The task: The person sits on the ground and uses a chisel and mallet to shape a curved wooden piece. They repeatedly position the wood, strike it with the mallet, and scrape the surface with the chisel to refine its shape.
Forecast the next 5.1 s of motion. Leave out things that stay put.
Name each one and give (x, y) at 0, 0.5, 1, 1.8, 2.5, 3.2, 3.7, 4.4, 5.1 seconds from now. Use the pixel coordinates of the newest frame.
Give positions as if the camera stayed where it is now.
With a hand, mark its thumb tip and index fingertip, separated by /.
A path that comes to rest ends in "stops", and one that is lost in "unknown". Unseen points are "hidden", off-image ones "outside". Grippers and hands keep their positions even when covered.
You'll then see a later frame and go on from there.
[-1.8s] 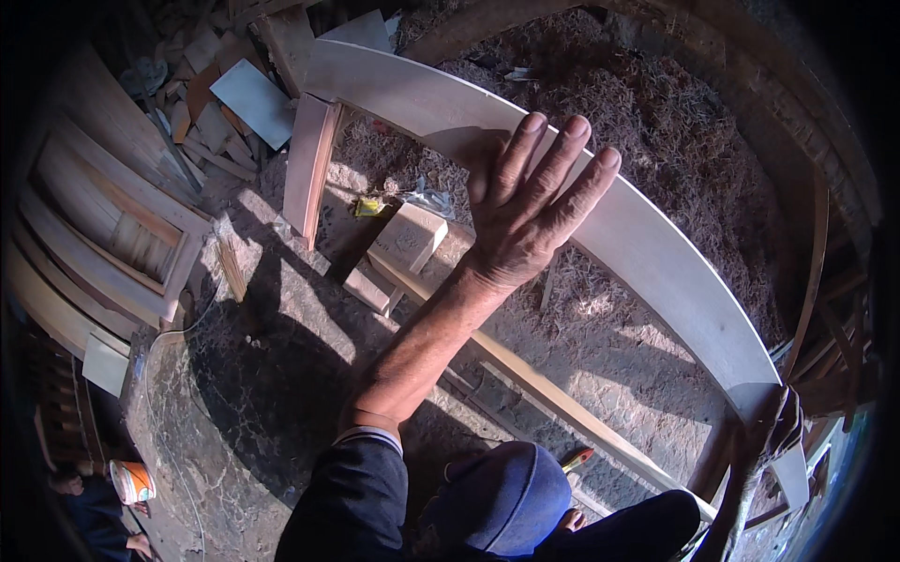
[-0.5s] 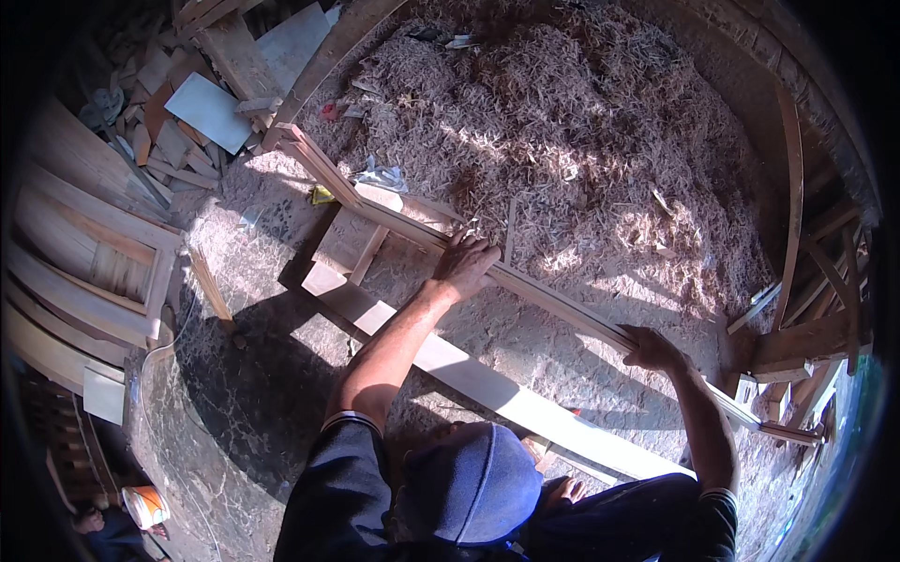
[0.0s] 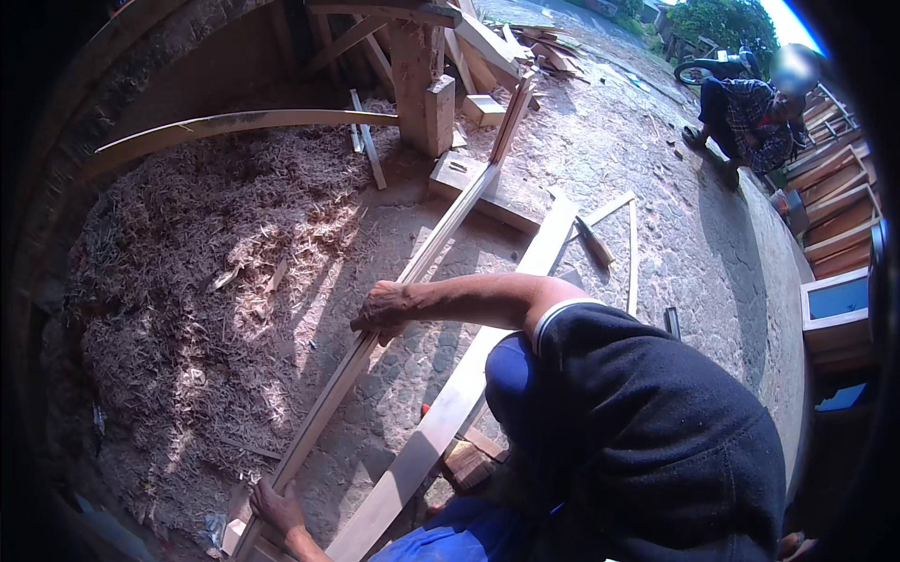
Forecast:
U-shaped grooved wooden frame: (382, 323) (388, 300) (398, 301) (374, 334) (373, 333) (395, 303) stops
thin pale wooden stick: (496, 393) (496, 393) (496, 393) (496, 393) (538, 367) (482, 202) (474, 194) (468, 198) (508, 142)
left hand: (292, 485)/(267, 481) (334, 423)/(311, 421) (334, 422)/(314, 423) (335, 413)/(315, 409) (338, 411)/(316, 409) (335, 418)/(313, 418) stops
right hand: (387, 349)/(366, 333) (372, 368)/(367, 346) (436, 133)/(458, 131) (454, 365)/(456, 358) (520, 396)/(513, 388) (474, 192)/(477, 186) (459, 190)/(480, 174) (464, 185)/(459, 193) (490, 150)/(495, 163)

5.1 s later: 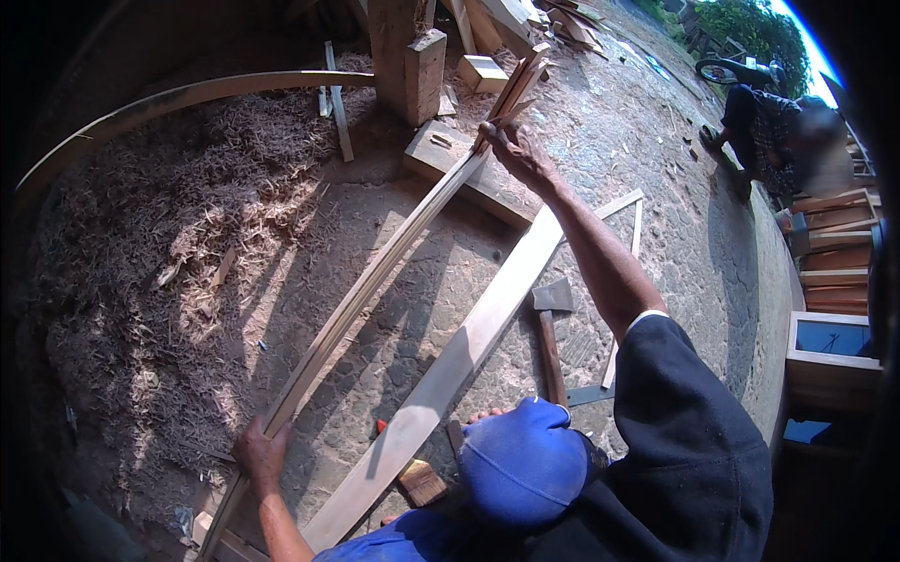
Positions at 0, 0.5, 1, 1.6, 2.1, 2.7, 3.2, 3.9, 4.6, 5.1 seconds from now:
U-shaped grooved wooden frame: (360, 295) (354, 304) (349, 311) (346, 316) (349, 312) (346, 315) (352, 289) (271, 429) (241, 475) (241, 475)
thin pale wooden stick: (506, 119) (486, 130) (480, 130) (477, 132) (477, 107) (483, 161) (468, 396) (459, 438) stops
left hand: (288, 429)/(268, 423) (290, 430)/(268, 418) (290, 427)/(270, 425) (289, 425)/(270, 424) (289, 426)/(270, 424) (289, 425)/(269, 422) (284, 433)/(247, 399) (285, 467)/(237, 452) outside outside
right hand: (481, 128)/(487, 142) (467, 134)/(479, 140) (465, 142)/(482, 149) (461, 146)/(484, 158) (465, 97)/(465, 120) (463, 185)/(482, 207) (474, 404)/(457, 393) (459, 366)/(446, 354) (471, 543)/(436, 520) (409, 509)/(393, 493)

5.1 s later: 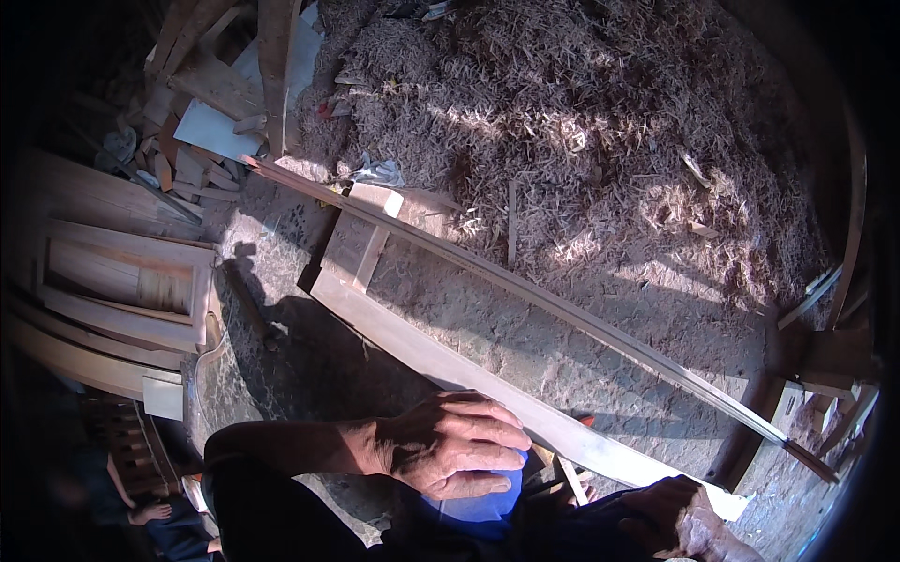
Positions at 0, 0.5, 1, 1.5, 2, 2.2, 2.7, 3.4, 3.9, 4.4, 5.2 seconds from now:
U-shaped grooved wooden frame: (541, 298) (541, 298) (541, 298) (552, 294) (520, 283) (507, 276) (501, 274) (516, 275) (522, 279) (518, 278) (514, 276)
flat brown wooden strip: (547, 482) (547, 482) (561, 480) (597, 447) (388, 217) (364, 205) stops
left hand: (501, 487)/(522, 464) (482, 466)/(495, 446) (412, 488)/(448, 468) (238, 150)/(213, 167) (261, 152)/(262, 148) stops
right hand: (616, 529)/(611, 504) (638, 414)/(637, 404) (574, 500)/(572, 494) (614, 453)/(604, 437) (388, 230)/(383, 214) (369, 219)/(367, 206) (367, 216)/(364, 205) stops

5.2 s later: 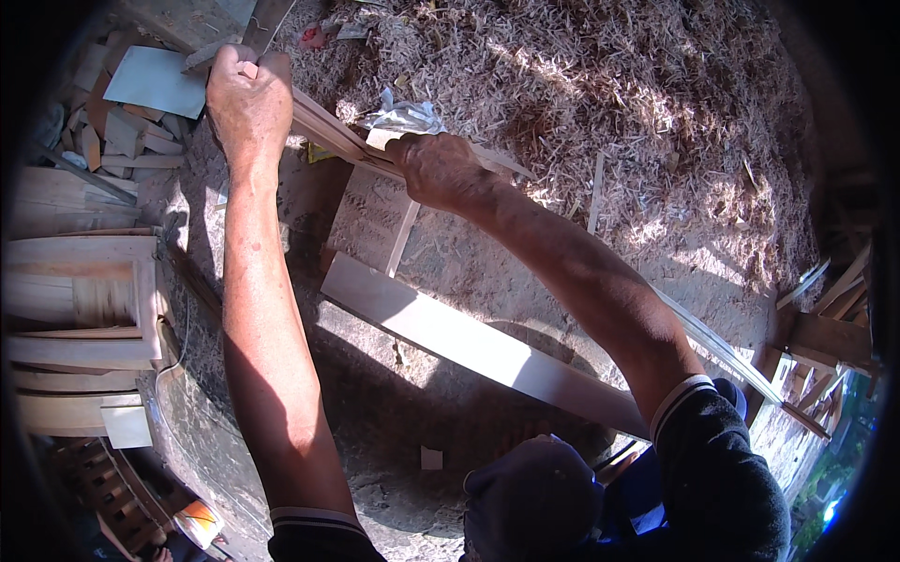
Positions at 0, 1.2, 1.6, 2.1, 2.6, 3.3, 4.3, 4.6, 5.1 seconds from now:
U-shaped grooved wooden frame: (619, 267) (348, 151) (428, 184) (595, 277) (673, 246) (761, 277) (633, 255) (617, 258) (620, 270)
flat brown wooden strip: (380, 156) (375, 153) (433, 216) (563, 303) stops
left hand: (258, 69)/(257, 62) (258, 72)/(256, 71) (260, 78)/(249, 86) (217, 183)/(203, 176) (191, 304)/(189, 319) unknown
right hand: (411, 169)/(401, 152) (407, 162)/(402, 150) (467, 230)/(457, 205) (683, 369)/(687, 306) (770, 372)/(794, 341) (816, 404)/(846, 409) (732, 356)/(727, 312) (719, 350)/(707, 308) (697, 340)/(689, 314)

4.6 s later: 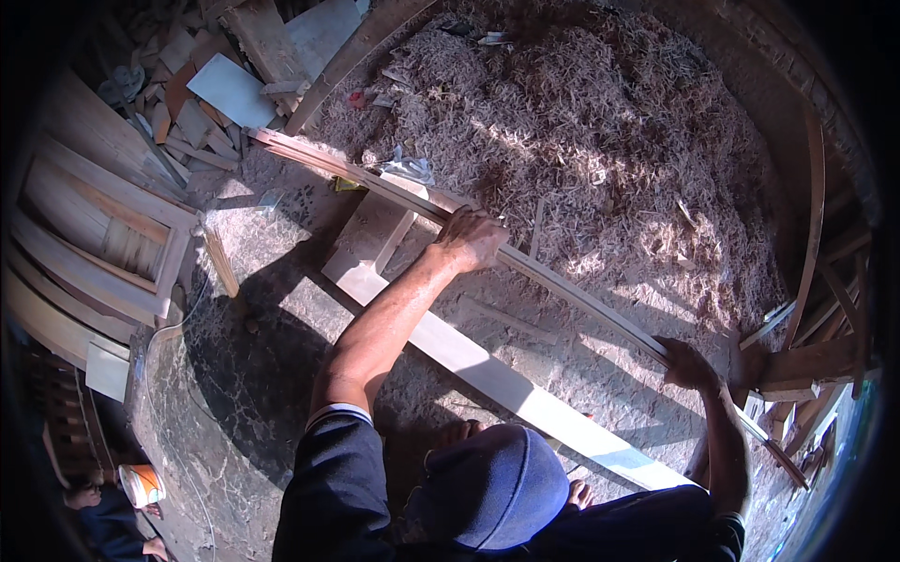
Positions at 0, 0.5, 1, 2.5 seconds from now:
U-shaped grooved wooden frame: (555, 284) (562, 300) (627, 341) (615, 341)
left hand: (496, 264)/(492, 242) (495, 277)/(490, 254) (483, 272)/(484, 249) (474, 283)/(508, 235)
right hand: (668, 379)/(653, 339) (645, 370)/(637, 349) (628, 359)/(632, 344) (621, 372)/(638, 319)

